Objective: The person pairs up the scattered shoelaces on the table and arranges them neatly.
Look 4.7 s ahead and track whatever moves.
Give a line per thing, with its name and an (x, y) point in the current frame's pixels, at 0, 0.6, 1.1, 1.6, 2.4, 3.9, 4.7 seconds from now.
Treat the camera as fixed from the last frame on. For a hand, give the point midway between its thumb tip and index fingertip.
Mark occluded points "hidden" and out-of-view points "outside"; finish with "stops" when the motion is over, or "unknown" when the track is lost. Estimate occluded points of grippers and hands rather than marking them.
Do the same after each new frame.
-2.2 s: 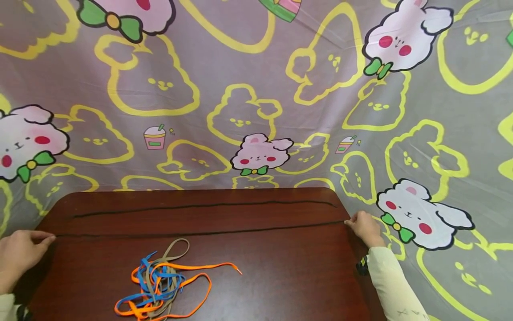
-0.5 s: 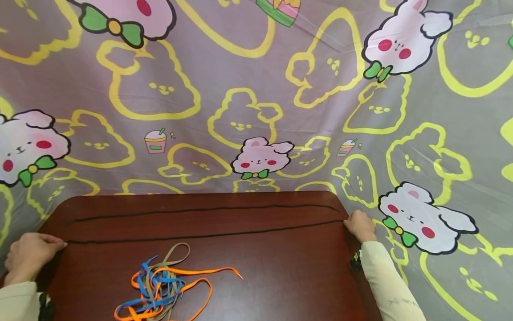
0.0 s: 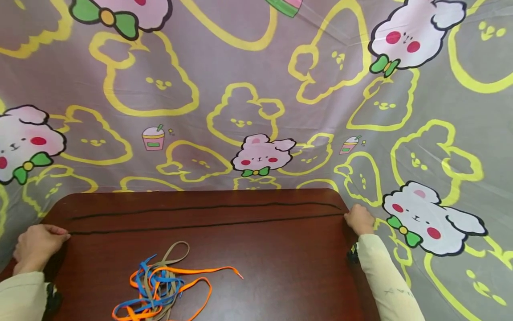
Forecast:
black shoelace: (208, 226) (208, 220) stops
orange shoelace: (166, 269) (166, 269) (166, 269) (166, 269) (166, 269) (182, 271) (176, 272)
left hand: (61, 239) (60, 234) (61, 231) (60, 230) (68, 225) (197, 269) (210, 260)
right hand: (350, 219) (351, 215) (351, 213) (353, 214) (349, 213) (221, 268) (215, 264)

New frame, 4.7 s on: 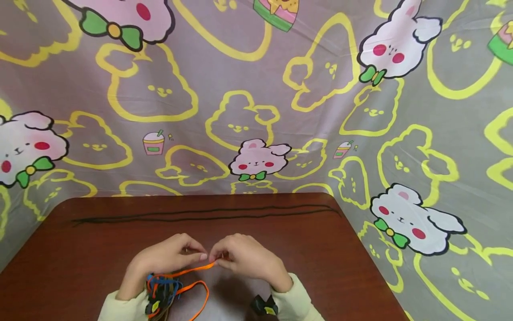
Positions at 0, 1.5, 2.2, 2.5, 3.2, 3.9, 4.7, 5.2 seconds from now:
orange shoelace: (175, 274) (203, 248) (209, 244) (211, 241) (215, 239) (220, 219) (225, 211) (224, 208)
left hand: (208, 260) (211, 256) (210, 254) (207, 251) (199, 256) (184, 233) (165, 225) (152, 216)
right hand: (213, 264) (260, 228) (278, 219) (286, 217) (301, 209) (310, 205) (316, 201) (321, 202)

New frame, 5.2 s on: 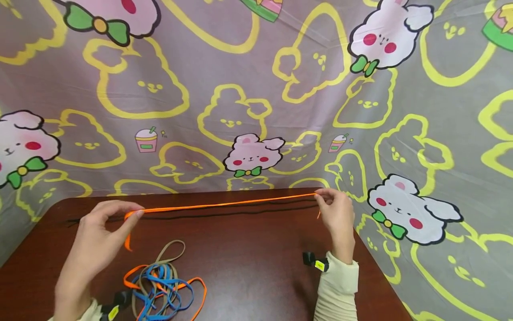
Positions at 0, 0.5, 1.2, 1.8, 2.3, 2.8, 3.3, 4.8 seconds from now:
orange shoelace: (220, 205) (219, 205) (218, 205) (217, 209) (217, 212) (218, 224) stops
left hand: (142, 212) (139, 215) (124, 209) (115, 211) (122, 223) (122, 231) stops
right hand: (316, 195) (318, 195) (319, 198) (316, 200) (314, 205) (310, 213) stops

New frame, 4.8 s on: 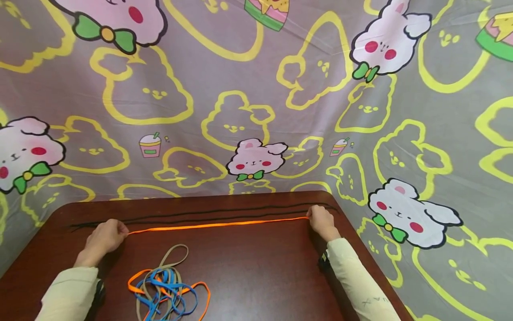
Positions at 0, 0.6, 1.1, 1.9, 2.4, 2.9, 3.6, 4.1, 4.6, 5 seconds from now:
orange shoelace: (202, 316) (202, 316) (202, 316) (202, 316) (209, 314) (188, 312) (187, 301) stops
left hand: (123, 236) (123, 234) (157, 243) (195, 256) (198, 255) (201, 250) (206, 256) (201, 257) (195, 257) (187, 251)
right hand: (309, 218) (307, 218) (288, 216) (205, 286) (199, 296) (200, 276) (208, 257) (210, 256) (211, 258) (216, 256)

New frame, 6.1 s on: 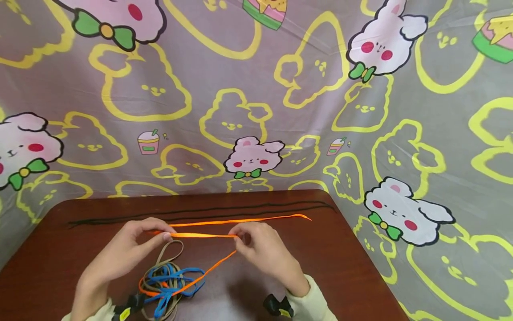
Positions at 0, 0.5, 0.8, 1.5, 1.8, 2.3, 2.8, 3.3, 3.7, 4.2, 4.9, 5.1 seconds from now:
orange shoelace: (212, 269) (240, 255) (254, 236) (246, 238) (240, 238) (229, 238) (221, 242) (213, 245) (213, 247) (209, 249) (210, 249) (212, 246)
left hand: (172, 236) (163, 235) (155, 239) (135, 247) (131, 247) (122, 247) (116, 249) (110, 250) (108, 250) (104, 254) (107, 252) (109, 251)
right hand: (232, 240) (246, 239) (257, 239) (273, 240) (279, 240) (291, 239) (297, 240) (305, 244) (309, 248) (314, 247) (311, 243) (311, 240)

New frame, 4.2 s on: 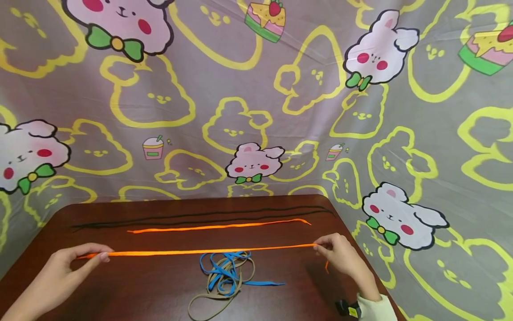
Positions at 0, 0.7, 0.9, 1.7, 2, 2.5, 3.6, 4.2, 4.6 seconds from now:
orange shoelace: (212, 251) (212, 251) (214, 248) (215, 242) (215, 244) (215, 240) (219, 232) stops
left hand: (110, 255) (112, 253) (114, 253) (115, 248) (118, 250) (119, 246) (127, 243) (129, 236) (181, 232)
right hand: (314, 250) (311, 246) (310, 244) (311, 238) (310, 236) (310, 232) (311, 229) (312, 228) (272, 230)

